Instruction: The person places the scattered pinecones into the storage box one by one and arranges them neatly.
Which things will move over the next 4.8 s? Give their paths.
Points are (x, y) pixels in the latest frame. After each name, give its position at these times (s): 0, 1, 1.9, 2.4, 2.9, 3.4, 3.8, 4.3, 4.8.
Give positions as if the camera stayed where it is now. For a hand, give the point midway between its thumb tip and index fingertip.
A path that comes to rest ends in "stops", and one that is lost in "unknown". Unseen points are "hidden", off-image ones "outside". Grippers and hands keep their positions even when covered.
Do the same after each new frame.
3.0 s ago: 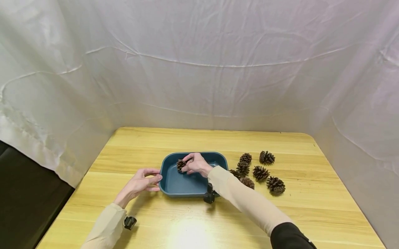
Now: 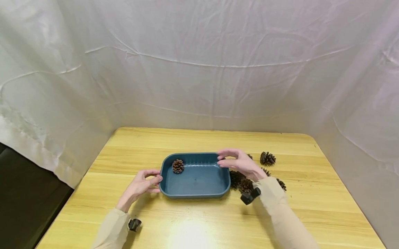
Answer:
large brown pinecone: (281, 185) (281, 185) (281, 185) (276, 188) (277, 185) (277, 182) (278, 178) (278, 175) (274, 170)
right hand: (220, 158) (278, 174) (273, 178) (274, 177) (275, 176) (277, 174) (278, 172) (279, 169) (275, 163)

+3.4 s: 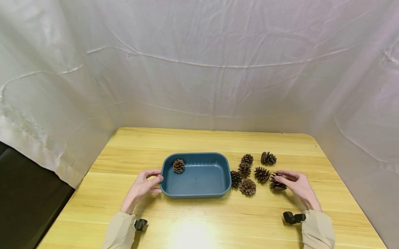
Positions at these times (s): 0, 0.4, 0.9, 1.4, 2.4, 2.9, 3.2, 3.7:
large brown pinecone: (278, 182) (279, 178) (279, 174) (275, 170) (252, 158) (240, 156) (231, 156) (218, 159)
right hand: (278, 174) (279, 172) (280, 169) (276, 163) (255, 152) (242, 152) (234, 154) (220, 156)

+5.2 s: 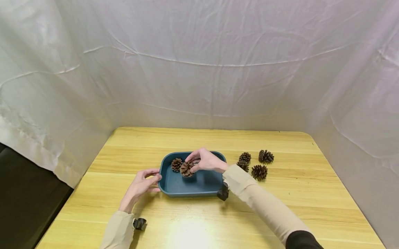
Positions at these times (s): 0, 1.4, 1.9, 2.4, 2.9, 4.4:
large brown pinecone: (187, 169) (178, 179) stops
right hand: (189, 167) (179, 177) stops

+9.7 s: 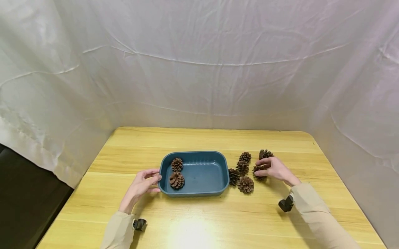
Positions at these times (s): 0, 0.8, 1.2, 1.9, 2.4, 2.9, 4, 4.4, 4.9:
medium brown pinecone: (260, 172) (259, 171) (259, 169) (257, 165) (255, 163) (251, 162) (231, 163) (222, 164) (212, 167)
right hand: (256, 169) (255, 169) (255, 167) (254, 163) (253, 160) (249, 159) (228, 160) (221, 162) (212, 165)

